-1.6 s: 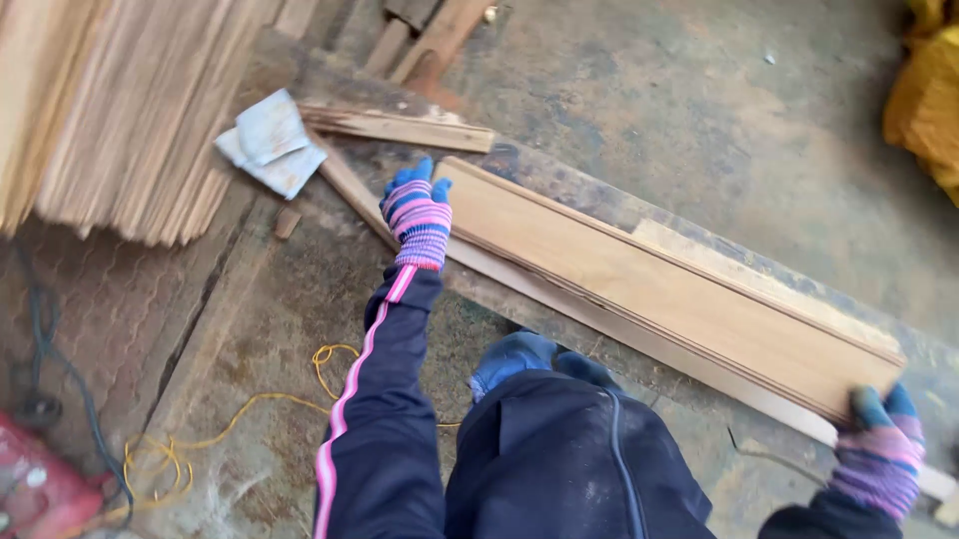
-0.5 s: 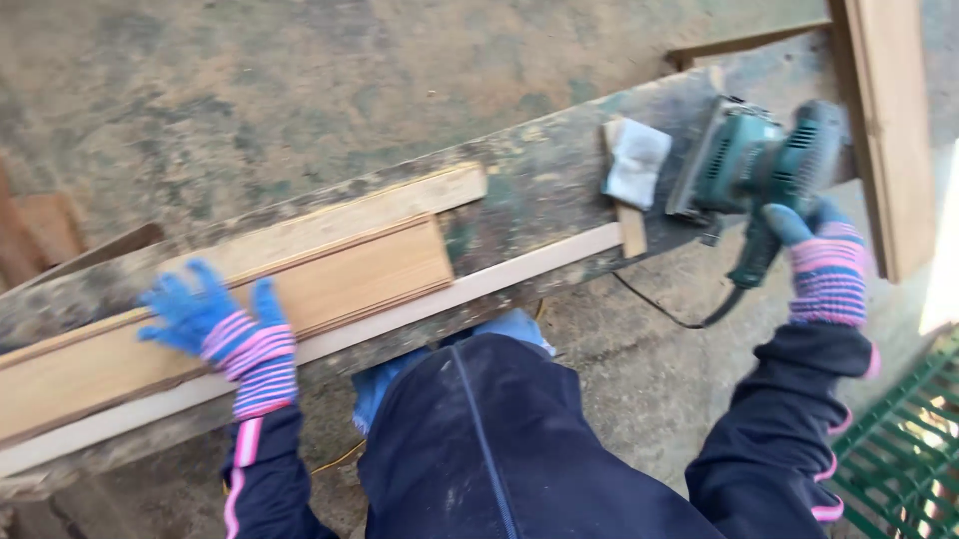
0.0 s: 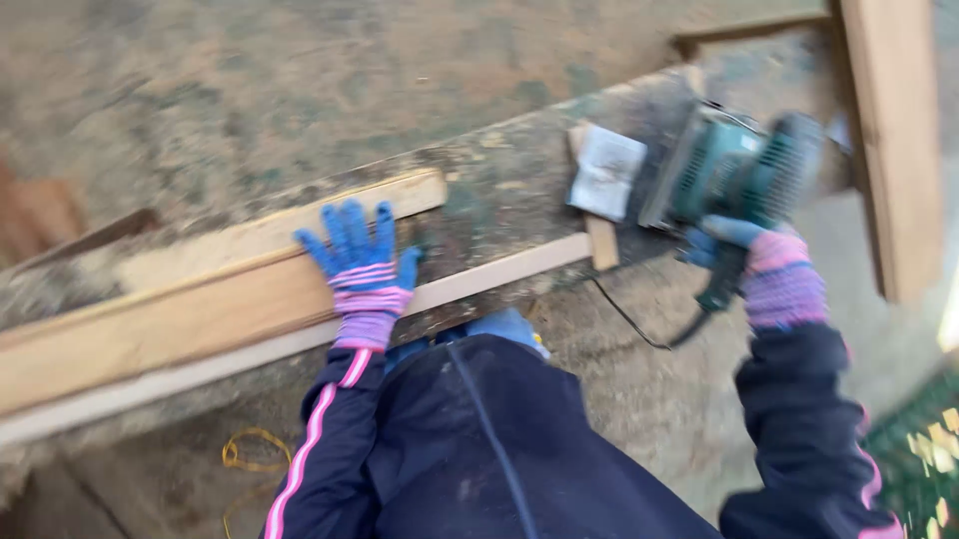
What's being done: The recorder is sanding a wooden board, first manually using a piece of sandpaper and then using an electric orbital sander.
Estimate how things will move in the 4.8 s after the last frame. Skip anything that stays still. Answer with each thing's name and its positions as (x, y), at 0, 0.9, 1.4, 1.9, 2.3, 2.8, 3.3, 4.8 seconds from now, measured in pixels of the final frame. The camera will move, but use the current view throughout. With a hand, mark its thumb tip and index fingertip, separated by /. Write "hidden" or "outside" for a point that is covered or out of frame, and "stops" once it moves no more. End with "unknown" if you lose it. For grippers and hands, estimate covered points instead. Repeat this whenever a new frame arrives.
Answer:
long grooved wooden board: (142, 329) (142, 337) (128, 344) (139, 336) (143, 343) (143, 341) (147, 342) (158, 323)
teal electric sander: (731, 177) (655, 187) (417, 281) (417, 280) (425, 277) (398, 278) (388, 280) (343, 294)
left hand: (421, 258)/(384, 203) (203, 264)/(135, 252) (130, 278)/(59, 294) (154, 274)/(73, 286) (154, 274)/(75, 287) (145, 273)/(72, 289) (145, 273)/(81, 286) (171, 268)/(87, 283)
right hand: (694, 223)/(692, 196) (669, 259)/(643, 186) (458, 306)/(410, 246) (460, 320)/(430, 256) (471, 317)/(449, 259) (444, 315)/(403, 240) (433, 320)/(392, 240) (384, 329)/(364, 267)

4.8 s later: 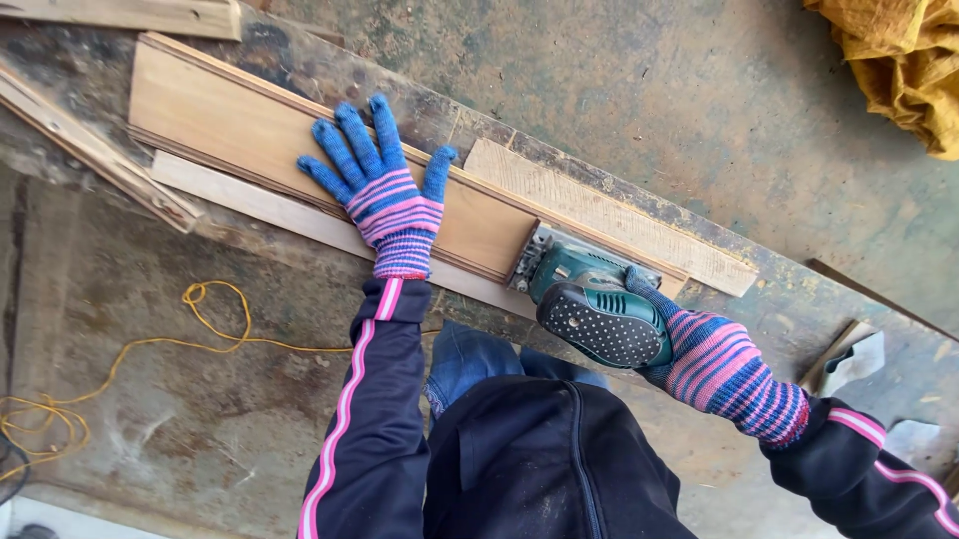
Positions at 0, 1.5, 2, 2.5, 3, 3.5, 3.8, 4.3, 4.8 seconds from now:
long grooved wooden board: (397, 189) (416, 200) (428, 202) (427, 202) (418, 200) (423, 202) (427, 203) (417, 195) (371, 173)
teal electric sander: (593, 299) (543, 270) (526, 261) (499, 246) (470, 228) (440, 214) (418, 207) (520, 245) (699, 371)
left hand: (454, 150)/(374, 98) (411, 159)/(365, 113) (325, 145)/(215, 97) (327, 144)/(227, 95) (328, 144)/(232, 95) (325, 146)/(244, 97) (326, 144)/(249, 95) (321, 146)/(221, 85) (362, 159)/(239, 112)
right hand: (631, 364)/(635, 294) (586, 332)/(603, 287) (562, 329)/(572, 256) (535, 314)/(547, 253) (507, 293)/(518, 239) (474, 284)/(491, 234) (451, 275)/(464, 219) (545, 328)/(556, 249) (682, 424)/(700, 350)

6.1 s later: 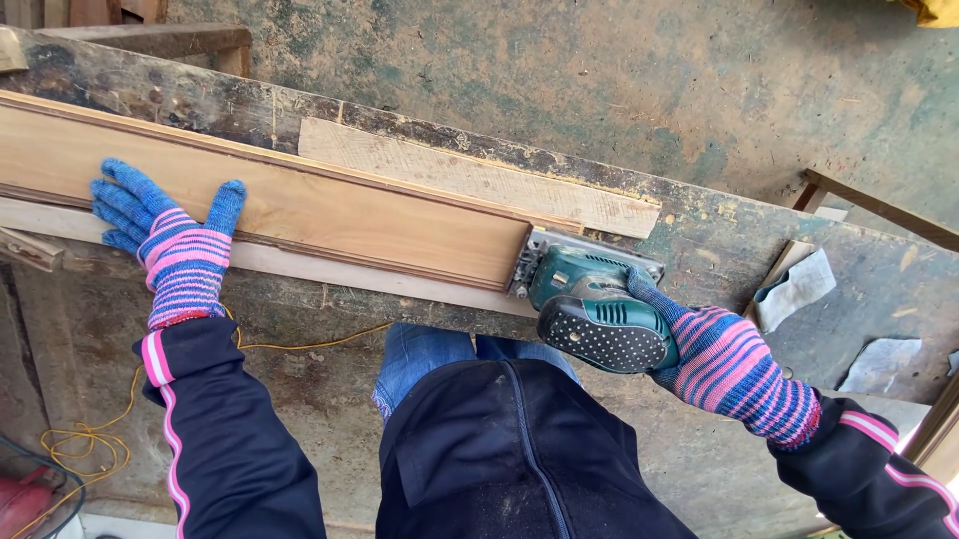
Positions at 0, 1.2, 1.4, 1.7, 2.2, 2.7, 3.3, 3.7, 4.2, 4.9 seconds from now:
long grooved wooden board: (270, 201) (282, 200) (286, 198) (290, 198) (288, 197) (289, 204) (297, 215) (305, 219) (305, 225) (357, 213)
teal electric sander: (595, 302) (589, 303) (588, 303) (593, 299) (574, 294) (558, 289) (525, 284) (504, 284) (476, 278) (441, 263)
left hand: (242, 191)/(104, 165) (263, 188)/(127, 165) (265, 188)/(128, 165) (272, 188)/(135, 166) (281, 192)/(140, 170) (290, 197)/(151, 178) (302, 208)/(166, 191) (312, 215)/(184, 198) (321, 221)/(195, 199) (163, 209)/(84, 194)
right hand: (639, 368)/(630, 277) (664, 329)/(656, 261) (666, 326)/(660, 265) (659, 325)/(654, 264) (618, 355)/(612, 263) (595, 355)/(588, 263) (564, 355)/(559, 255) (546, 356)/(540, 275) (512, 346)/(524, 289) (482, 332)/(498, 286)

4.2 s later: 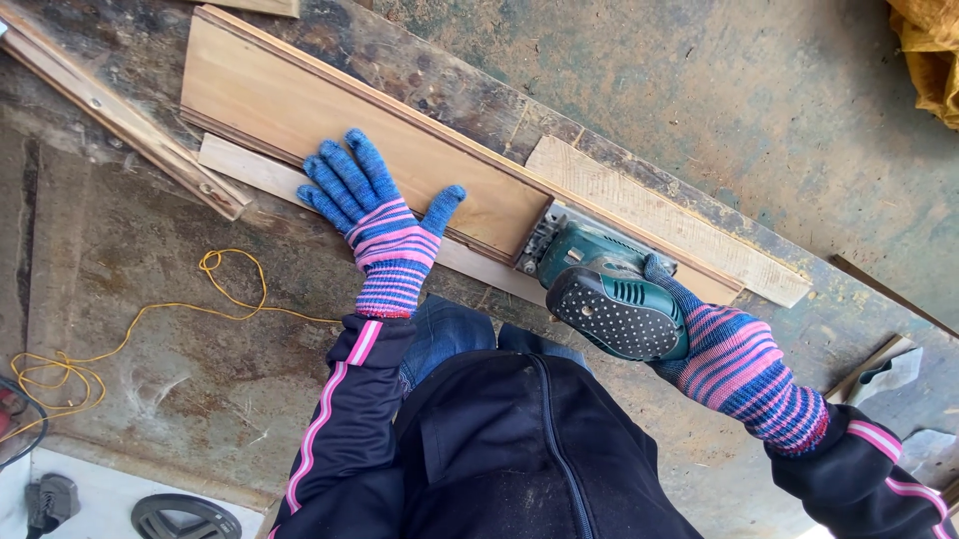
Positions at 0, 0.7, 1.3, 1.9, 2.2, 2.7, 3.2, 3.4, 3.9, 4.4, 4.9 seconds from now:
long grooved wooden board: (450, 190) (474, 188) (477, 182) (469, 185) (472, 187) (482, 191) (455, 181) (425, 173) (427, 178) (424, 184) (423, 186)
teal electric sander: (605, 284) (575, 262) (536, 230) (472, 201) (435, 190) (389, 148) (657, 304) (721, 355) (717, 366) (712, 356) (706, 351)
left hand: (464, 190)/(349, 133) (277, 130)/(193, 90) (302, 133)/(236, 101) (310, 138)/(247, 107) (321, 139)/(257, 107) (309, 135)/(283, 133) (268, 117)/(206, 85) (358, 114)/(254, 81) (373, 124)/(279, 110) (367, 129)/(274, 115) (369, 130)/(276, 117)
right hand: (638, 359)/(653, 306) (612, 339)/(631, 298) (573, 309)/(592, 267) (502, 278)/(514, 207) (468, 270)/(477, 198) (434, 239)/(439, 155) (654, 381)/(671, 294) (714, 427)/(734, 348) (744, 437)/(758, 352) (749, 426)/(748, 338) (747, 427)/(746, 335)

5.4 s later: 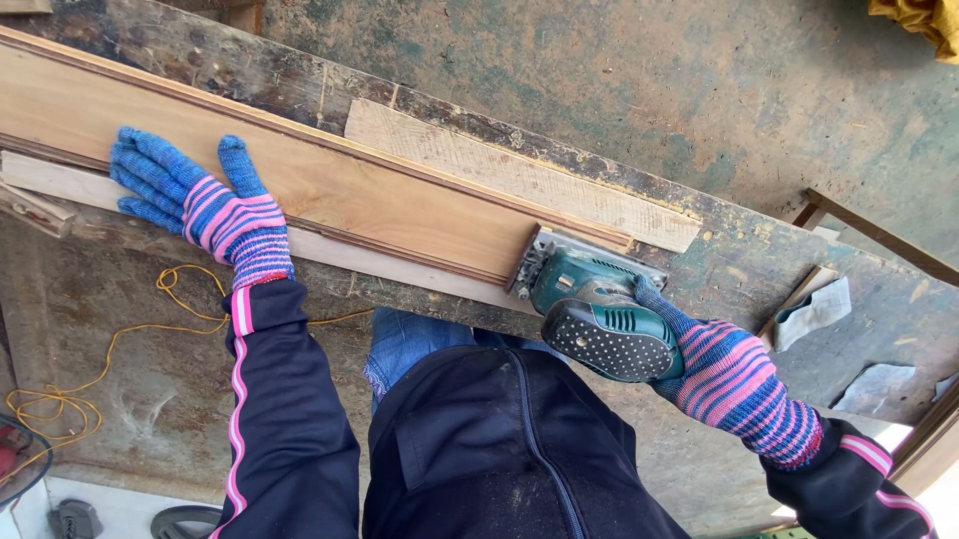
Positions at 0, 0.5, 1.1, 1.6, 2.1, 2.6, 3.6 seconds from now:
long grooved wooden board: (307, 180) (301, 179) (301, 184) (305, 182) (306, 174) (342, 174) (372, 180)
teal electric sander: (596, 305) (585, 300) (547, 291) (506, 275) (454, 255) (412, 233) (287, 185)
left hand: (228, 135)/(126, 134) (239, 138)/(131, 137) (253, 144)/(145, 143) (272, 147)/(168, 146) (284, 152)/(180, 139) (155, 145)/(56, 111) (191, 148)/(171, 136)
right hand: (635, 376)/(636, 283) (624, 372)/(621, 288) (583, 364)/(582, 267) (542, 349)/(549, 253) (484, 323)/(497, 233) (443, 308)/(455, 233) (324, 268)/(336, 199)

